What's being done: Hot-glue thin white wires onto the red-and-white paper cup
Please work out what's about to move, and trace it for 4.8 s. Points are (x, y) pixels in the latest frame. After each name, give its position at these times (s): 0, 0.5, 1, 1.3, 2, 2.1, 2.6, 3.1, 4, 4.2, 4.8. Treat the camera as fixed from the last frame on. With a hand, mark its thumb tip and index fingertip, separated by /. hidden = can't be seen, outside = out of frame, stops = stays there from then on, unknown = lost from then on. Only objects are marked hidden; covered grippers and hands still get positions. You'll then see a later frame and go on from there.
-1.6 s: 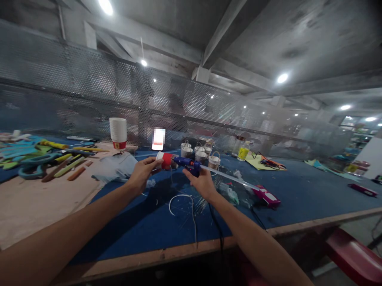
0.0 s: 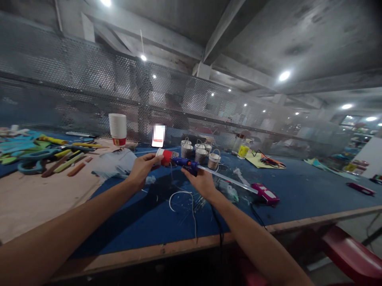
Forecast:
blue hot glue gun: (188, 164) (188, 165) (188, 165) (188, 164) (188, 164) (188, 164) (186, 166) (186, 167) (188, 165) (190, 164) (197, 159)
right hand: (183, 170)/(186, 165) (182, 171)/(187, 167) (182, 170)/(188, 167) (183, 170)/(188, 167) (182, 171)/(187, 167) (182, 170)/(188, 168) (182, 172)/(186, 169) (181, 172)/(186, 170) (183, 170)/(188, 167) (184, 168)/(189, 166) (188, 163)/(190, 167)

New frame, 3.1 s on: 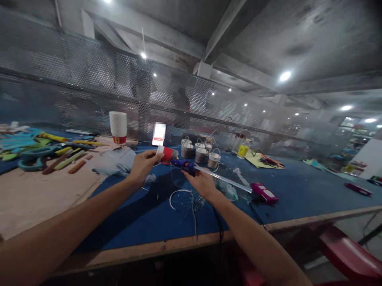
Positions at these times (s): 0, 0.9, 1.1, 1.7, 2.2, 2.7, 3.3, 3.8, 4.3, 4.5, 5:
red-and-white paper cup: (167, 155) (167, 156) (168, 156) (170, 157) (167, 155) (166, 155) (169, 156) (169, 157) (175, 163) stops
blue hot glue gun: (187, 165) (189, 163) (191, 162) (198, 158) (202, 159) (203, 174) (204, 179) (204, 179) hidden hidden hidden
thin white wire: (195, 216) (195, 216) (195, 216) (195, 216) (195, 216) (195, 216) (195, 216) (195, 216) (193, 206) stops
left hand: (166, 153)/(165, 154) (167, 155)/(166, 157) (167, 156)/(166, 158) (168, 155)/(167, 158) (166, 153)/(163, 154) (166, 152)/(163, 154) (169, 153)/(165, 155) (169, 155)/(167, 158) (175, 160)/(174, 162) (176, 161)/(175, 164) (176, 162)/(175, 165)
right hand: (182, 171)/(186, 169) (184, 169)/(188, 166) (184, 167)/(189, 165) (188, 162)/(190, 165) (197, 161)/(199, 167) (202, 173)/(211, 182) (195, 166)/(195, 168) (176, 170)/(176, 171) (183, 161)/(182, 163) stops

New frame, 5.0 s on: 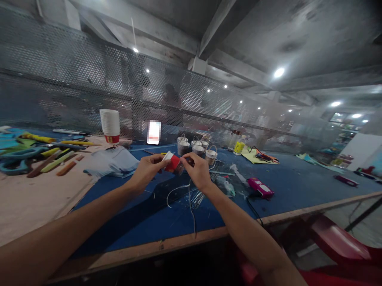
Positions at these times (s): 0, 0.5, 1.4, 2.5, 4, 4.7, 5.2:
red-and-white paper cup: (173, 163) (173, 163) (175, 163) (171, 158) (163, 156) (154, 156) (153, 156)
blue hot glue gun: hidden hidden hidden hidden (204, 172) (183, 147) (178, 161)
thin white wire: (190, 205) (190, 205) (191, 205) (189, 198) (185, 197) (183, 197) (182, 197)
left hand: (172, 160)/(172, 163) (173, 161)/(171, 164) (174, 162)/(172, 165) (169, 158)/(166, 158) (160, 153)/(159, 156) (151, 157)/(150, 157) (152, 155)/(152, 156)
right hand: (181, 158)/(181, 160) (182, 158)/(182, 160) (184, 157)/(184, 160) (176, 166)/(183, 157) (205, 177)/(212, 179) (178, 156)/(181, 159) (174, 167)/(176, 163)

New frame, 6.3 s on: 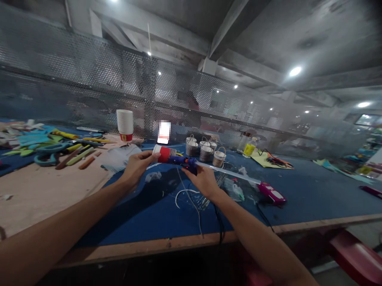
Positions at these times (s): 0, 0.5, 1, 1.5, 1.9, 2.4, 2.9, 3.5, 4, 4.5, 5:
blue hot glue gun: (187, 162) (187, 163) (187, 162) (187, 162) (188, 162) (189, 160) (190, 159) (192, 158) (193, 158) (200, 152) (200, 163)
right hand: (182, 169)/(185, 165) (182, 169)/(185, 164) (183, 169)/(186, 165) (184, 168)/(186, 164) (185, 167)/(188, 163) (186, 166)/(189, 162) (187, 165)/(190, 159) (188, 164)/(190, 159) (189, 163)/(191, 159) (193, 156)/(195, 161) (195, 165)/(205, 173)

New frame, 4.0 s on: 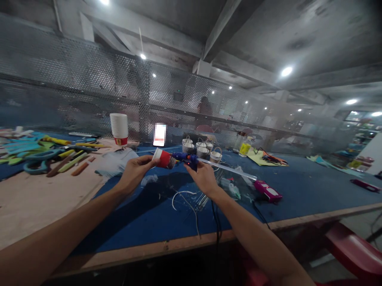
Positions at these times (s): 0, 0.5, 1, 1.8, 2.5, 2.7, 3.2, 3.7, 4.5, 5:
red-and-white paper cup: (164, 159) (162, 158) (160, 158) (160, 159) (161, 161) (164, 164) (168, 168) stops
blue hot glue gun: (189, 160) (195, 153) (196, 164) (194, 171) hidden hidden hidden hidden hidden hidden
thin white wire: (184, 199) (184, 198) (182, 197) (182, 198) (190, 202) (193, 203) (192, 199) (191, 194) stops
left hand: (162, 159)/(162, 161) (159, 157)/(159, 159) (157, 155)/(157, 157) (158, 155)/(158, 157) (160, 157)/(160, 160) (163, 161)/(163, 162) (166, 164)/(167, 166) (166, 165)/(167, 167) (168, 167)/(167, 168) (169, 167)/(168, 168)
right hand: (185, 164)/(187, 160) (189, 157)/(191, 162) (191, 166)/(202, 174) (195, 171)/(201, 176) (173, 166)/(175, 169) (175, 162)/(177, 165) (177, 159)/(177, 163) (179, 158)/(179, 161) stops

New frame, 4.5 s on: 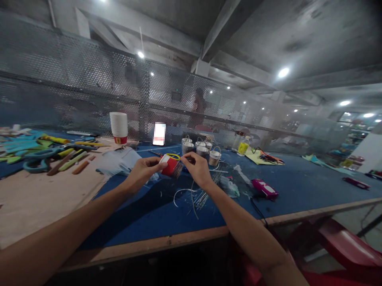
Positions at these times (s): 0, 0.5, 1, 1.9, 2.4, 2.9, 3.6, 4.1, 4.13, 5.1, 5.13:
left hand: (170, 165)/(169, 166) (170, 166)/(170, 167) (170, 166)/(170, 167) (170, 167)/(170, 168) (171, 166)/(170, 168) (170, 168)/(170, 169) (171, 166)/(170, 168) (170, 165)/(170, 168) (170, 165)/(170, 168) (164, 157)/(167, 158) (164, 157)/(167, 158)
right hand: (181, 157)/(181, 160) (182, 157)/(182, 161) (181, 158)/(181, 162) (182, 159)/(183, 162) (181, 161)/(182, 163) (180, 162)/(181, 164) (180, 162)/(181, 164) (182, 161)/(182, 163) (182, 161)/(182, 163) (174, 169)/(178, 155) (174, 170)/(177, 155)

